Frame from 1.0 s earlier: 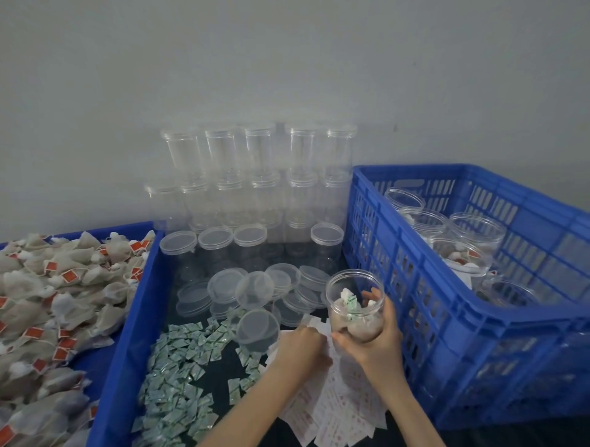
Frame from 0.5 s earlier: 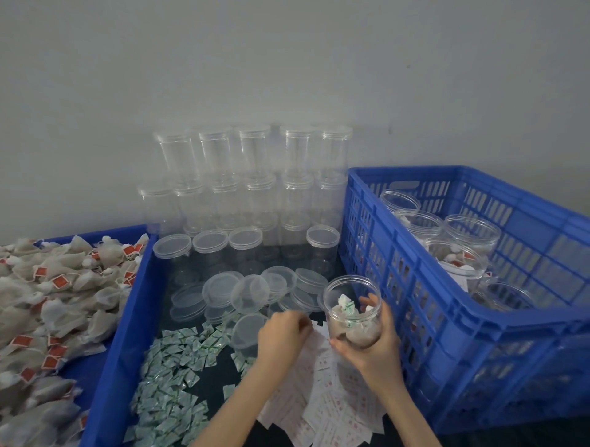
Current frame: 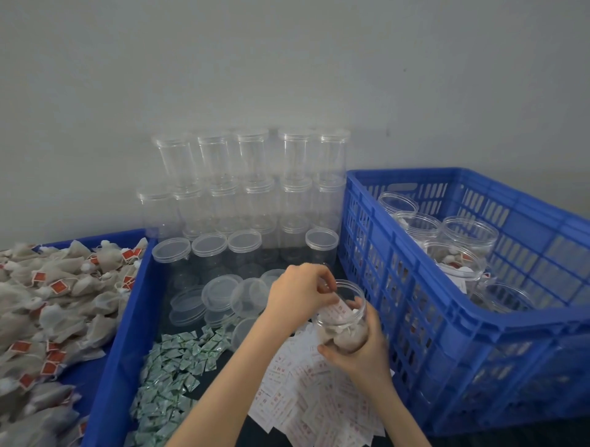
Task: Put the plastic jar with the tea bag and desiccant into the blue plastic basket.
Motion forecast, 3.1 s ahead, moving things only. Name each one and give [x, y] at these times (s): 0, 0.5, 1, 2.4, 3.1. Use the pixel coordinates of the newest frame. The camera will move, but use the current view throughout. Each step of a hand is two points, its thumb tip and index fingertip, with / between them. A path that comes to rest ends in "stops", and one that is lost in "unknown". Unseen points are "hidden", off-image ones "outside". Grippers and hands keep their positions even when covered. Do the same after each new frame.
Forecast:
clear plastic jar with tea bag and desiccant: [341, 318] [328, 302] [311, 279] [499, 284] [503, 289]
white printed paper slip: [336, 311] [320, 304] [312, 273] [497, 298] [497, 304]
left hand: [337, 294]/[333, 291] [333, 323]/[315, 261] [321, 299]/[305, 241] [386, 256]/[403, 241] [367, 265]/[383, 251]
right hand: [316, 353]/[346, 299] [301, 339]/[332, 289] [282, 279]/[320, 226] [474, 276]/[496, 248] [485, 280]/[486, 259]

